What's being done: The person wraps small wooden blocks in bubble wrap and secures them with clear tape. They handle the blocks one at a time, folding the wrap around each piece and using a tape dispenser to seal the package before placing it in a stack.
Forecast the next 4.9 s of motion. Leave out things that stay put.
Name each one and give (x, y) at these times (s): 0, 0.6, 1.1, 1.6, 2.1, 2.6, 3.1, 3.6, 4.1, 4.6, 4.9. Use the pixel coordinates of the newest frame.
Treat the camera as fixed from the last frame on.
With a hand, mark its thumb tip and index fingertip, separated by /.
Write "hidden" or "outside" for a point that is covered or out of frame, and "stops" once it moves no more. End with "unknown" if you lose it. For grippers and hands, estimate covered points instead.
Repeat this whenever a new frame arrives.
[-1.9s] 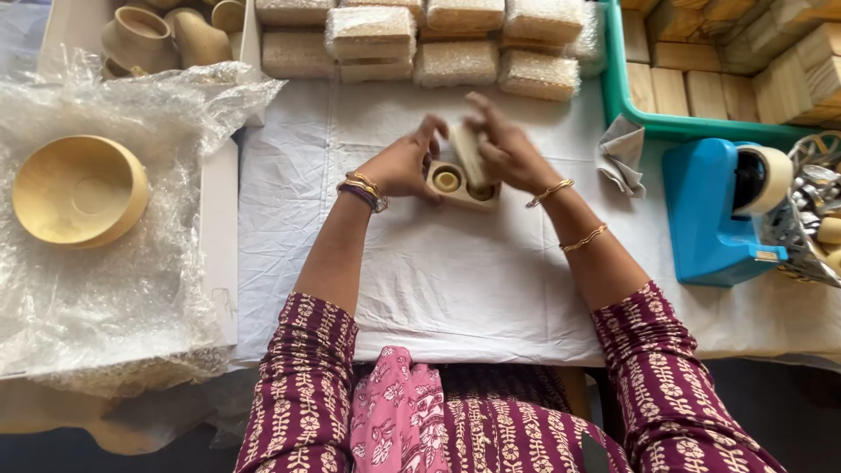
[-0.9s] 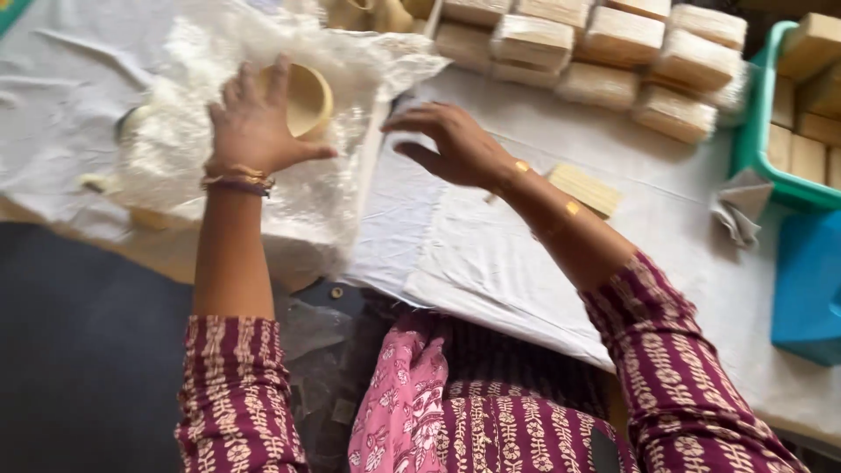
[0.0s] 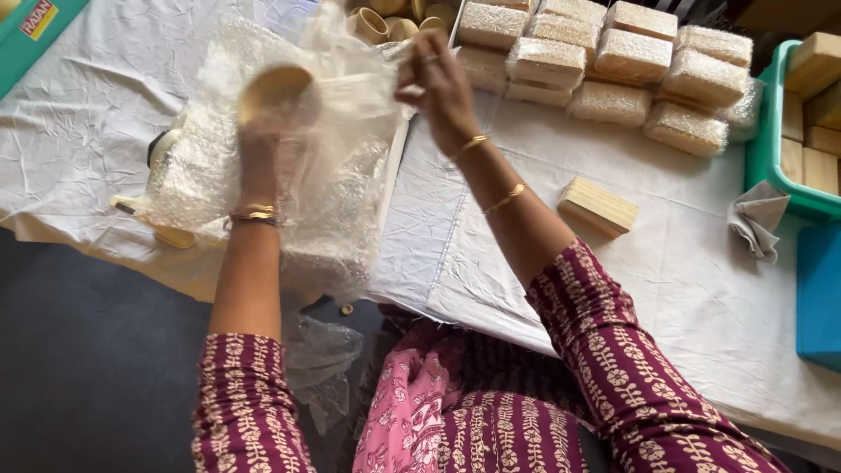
small wooden block box with lid: (598, 208) (598, 208) (598, 208) (598, 208) (598, 208) (598, 208) (598, 208) (598, 208) (598, 208) (590, 208) (658, 201)
round wooden bowl: (279, 100) (287, 118) (284, 130) (292, 129) stops
clear bubble wrap sheet: (344, 125) (322, 137) (623, 38) (660, 123) (643, 126) (555, 154) (533, 162) (546, 167) (545, 165) (513, 195) (509, 210)
left hand: (304, 125)/(290, 105) (298, 153)/(300, 142) (272, 153)/(256, 138) (622, 167)/(584, 112) (502, 125)/(500, 132) (452, 158)/(453, 160) (571, 262)/(594, 236) (583, 262)/(565, 200) (549, 228)/(551, 232) (565, 214)/(561, 211) (586, 243)/(570, 183)
right hand: (416, 48)/(405, 66) (354, 89)/(356, 92) outside/(747, 28) (718, 139)/(707, 138) (791, 136)/(768, 144) (678, 152)/(665, 156) (619, 166)/(611, 171) (622, 160)/(614, 167) (636, 160)/(651, 138) (589, 246)/(605, 155) (652, 228)/(661, 150)

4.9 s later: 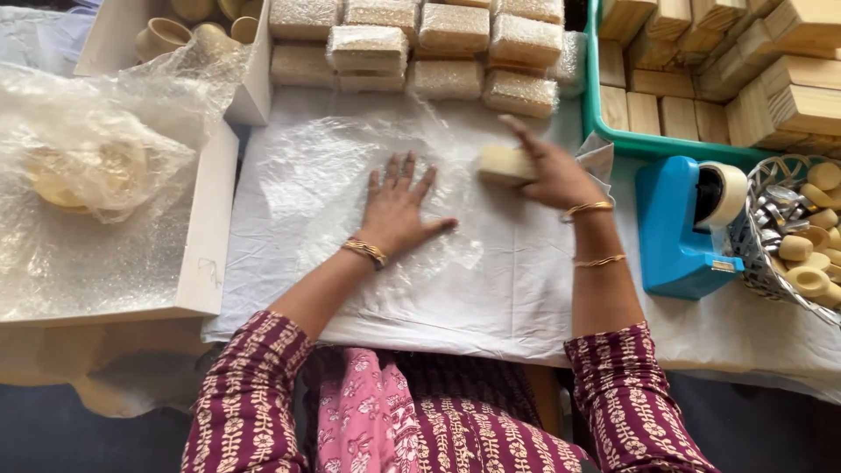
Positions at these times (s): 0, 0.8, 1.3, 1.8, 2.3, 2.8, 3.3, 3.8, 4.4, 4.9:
small wooden block box with lid: (509, 166) (548, 158) stops
clear bubble wrap sheet: (374, 204) (416, 176) (413, 189) (404, 183) (405, 193) (404, 195) (410, 179) (419, 84) (397, 170) (399, 177)
left hand: (455, 221)/(431, 162) (489, 212)/(485, 160) (477, 269)/(497, 186) (471, 245)/(488, 186) (404, 197)/(384, 143) (327, 164)/(285, 123) (310, 141)/(300, 113) (298, 108)/(292, 99) (367, 199)/(379, 184) (447, 235)/(458, 192)
right hand: (512, 192)/(498, 115) (508, 216)/(521, 188) (511, 195)/(508, 180) (427, 143)/(418, 134) (429, 196)/(441, 151) (476, 181)/(488, 155) (510, 159)/(503, 145) (549, 115)/(550, 108) (485, 214)/(484, 206) (463, 204)/(455, 180)

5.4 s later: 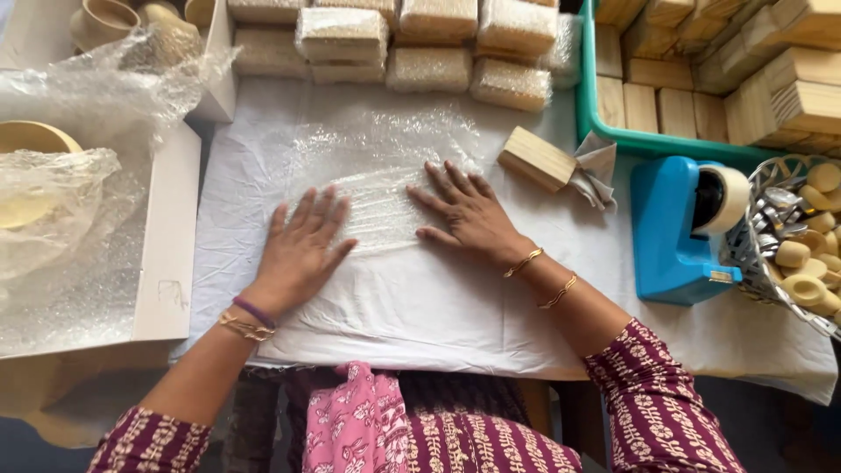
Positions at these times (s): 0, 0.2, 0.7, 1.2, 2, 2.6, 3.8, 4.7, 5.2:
small wooden block box with lid: (536, 159) (536, 159) (537, 152) (402, 189) (387, 203) (385, 199) (394, 197) (405, 201) (405, 201)
clear bubble wrap sheet: (384, 184) (381, 184) (392, 180) (389, 176) (399, 166) stops
left hand: (352, 245)/(344, 197) (309, 196)/(275, 158) (438, 214)/(438, 166) (370, 138)/(378, 117) (378, 231)/(382, 188) (380, 223)/(395, 175) (393, 230)/(391, 193) (396, 222)/(405, 187) (398, 223)/(407, 187)
right hand: (418, 233)/(410, 187) (419, 234)/(411, 189) (535, 173)/(560, 130) (422, 224)/(418, 169) (412, 226)/(406, 187) (414, 231)/(413, 226) (423, 212)/(417, 205) (738, 270)/(746, 266) (720, 264)/(735, 271)

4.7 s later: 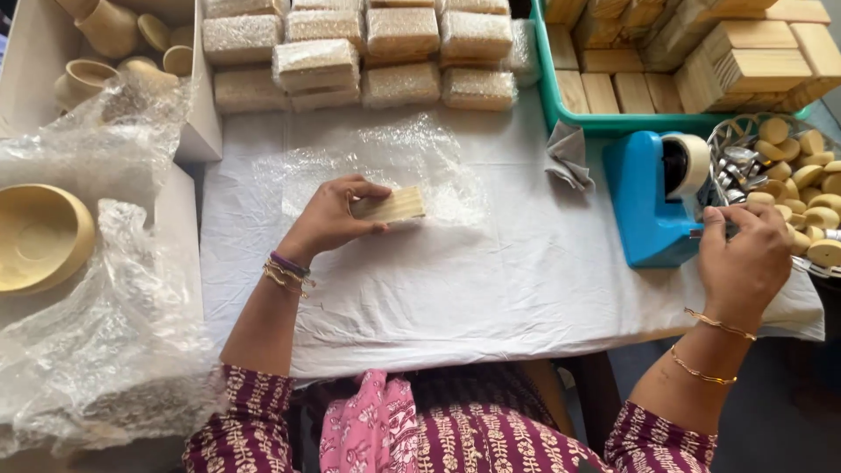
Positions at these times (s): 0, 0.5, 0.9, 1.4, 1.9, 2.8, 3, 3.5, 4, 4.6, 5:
small wooden block box with lid: (390, 206) (390, 206) (392, 208) (394, 207) (393, 212) (388, 210) (391, 210) (389, 189) (385, 188) (382, 195) (369, 196)
clear bubble wrap sheet: (384, 173) (384, 173) (384, 173) (384, 173) (384, 173) (384, 173) (384, 173) (379, 182) (377, 182) (368, 171) (367, 171)
strip of clear tape: hidden hidden (711, 197) (707, 240) (705, 253) hidden hidden hidden hidden hidden hidden
left hand: (385, 228)/(388, 194) (387, 229)/(391, 193) (392, 233)/(389, 193) (389, 228)/(391, 196) (391, 231)/(393, 197) (385, 230)/(390, 194) (389, 227)/(390, 192) (390, 214)/(386, 169) (391, 220)/(381, 159) (375, 195)/(374, 190) (371, 212)/(367, 184)
right hand: (711, 225)/(718, 221) (695, 223)/(710, 228) (729, 224)/(727, 226) (711, 259)/(711, 262) (716, 253)/(715, 259) (427, 256)/(391, 201) (442, 242)/(432, 203) (452, 241)/(445, 220) (446, 248)/(437, 209) (430, 168)/(442, 122) (382, 195)/(380, 144)

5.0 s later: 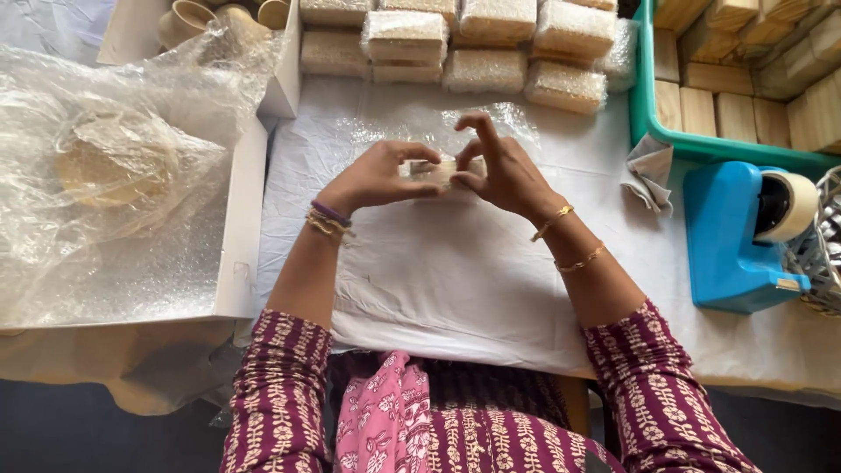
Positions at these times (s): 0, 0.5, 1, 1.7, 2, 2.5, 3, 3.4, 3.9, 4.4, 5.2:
small wooden block box with lid: (439, 177) (444, 180) (453, 181) (455, 189) (455, 187) (457, 182) (453, 185) (437, 182) (440, 183) (454, 183) (454, 181)
clear bubble wrap sheet: (440, 151) (441, 159) (445, 161) (436, 168) (435, 167) (438, 160) (446, 155) (446, 155) (454, 160) stops
strip of clear tape: hidden hidden (486, 121) (463, 178) (464, 178) hidden hidden hidden hidden hidden hidden
left hand: (440, 194)/(439, 165) (432, 165)/(426, 148) (449, 174)/(443, 167) (451, 178)/(445, 169) (449, 181)/(445, 171) (451, 176)/(445, 168) (449, 178)/(445, 168) (423, 161)/(422, 162) (405, 154)/(397, 154) (448, 181)/(435, 173) (445, 180)/(432, 173)
right hand: (452, 178)/(462, 126) (453, 169)/(470, 125) (491, 116)/(493, 112) (466, 182)/(469, 181) (465, 183)/(465, 172) (479, 121)/(477, 116) (452, 219)/(463, 168) (453, 203)/(444, 157) (455, 203)/(444, 160) (690, 199)/(711, 183) (793, 315)/(790, 318)

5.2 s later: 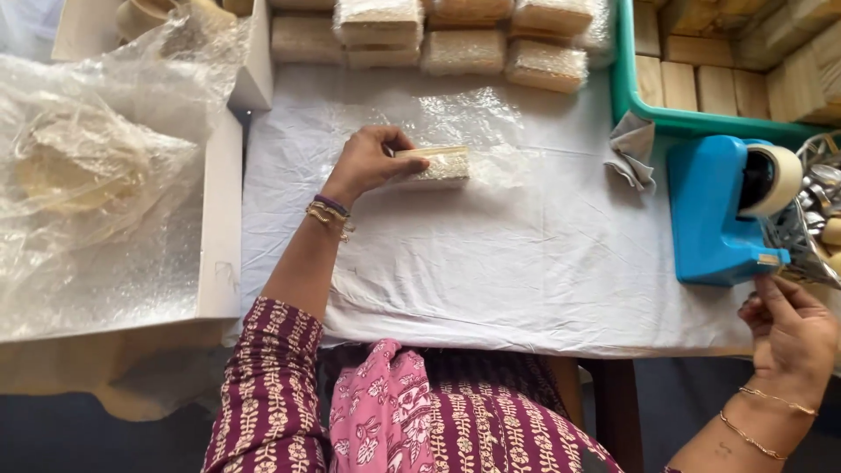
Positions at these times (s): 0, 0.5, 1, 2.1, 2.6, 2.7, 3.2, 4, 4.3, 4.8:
small wooden block box with lid: (435, 166) (435, 166) (435, 172) (435, 172) (426, 167) (426, 166) (428, 165) (423, 167) (430, 157) (425, 122)
clear bubble wrap sheet: (434, 145) (426, 146) (420, 154) (420, 154) (420, 150) (418, 149) (418, 146) (429, 145) (429, 138) (428, 118)
strip of clear tape: (765, 273) (633, 222) (449, 152) (444, 127) (410, 161) (409, 160) (408, 161) hidden hidden hidden
left hand: (426, 164)/(412, 158) (427, 164)/(412, 159) (439, 153)/(458, 141) (423, 137)/(429, 134) (404, 168)/(399, 153) (404, 166)/(399, 152) (405, 168)/(399, 156) (420, 151)/(416, 131) (423, 179)/(417, 144) (414, 113)/(410, 111)
right hand: (770, 283)/(767, 286) (812, 312)/(789, 321) (479, 145)/(465, 155) (469, 125)/(463, 116) (418, 165)/(422, 160) (415, 164)/(417, 160) (415, 164)/(424, 153) (424, 185)/(416, 163) (428, 159)/(429, 146) (438, 117)/(424, 98)

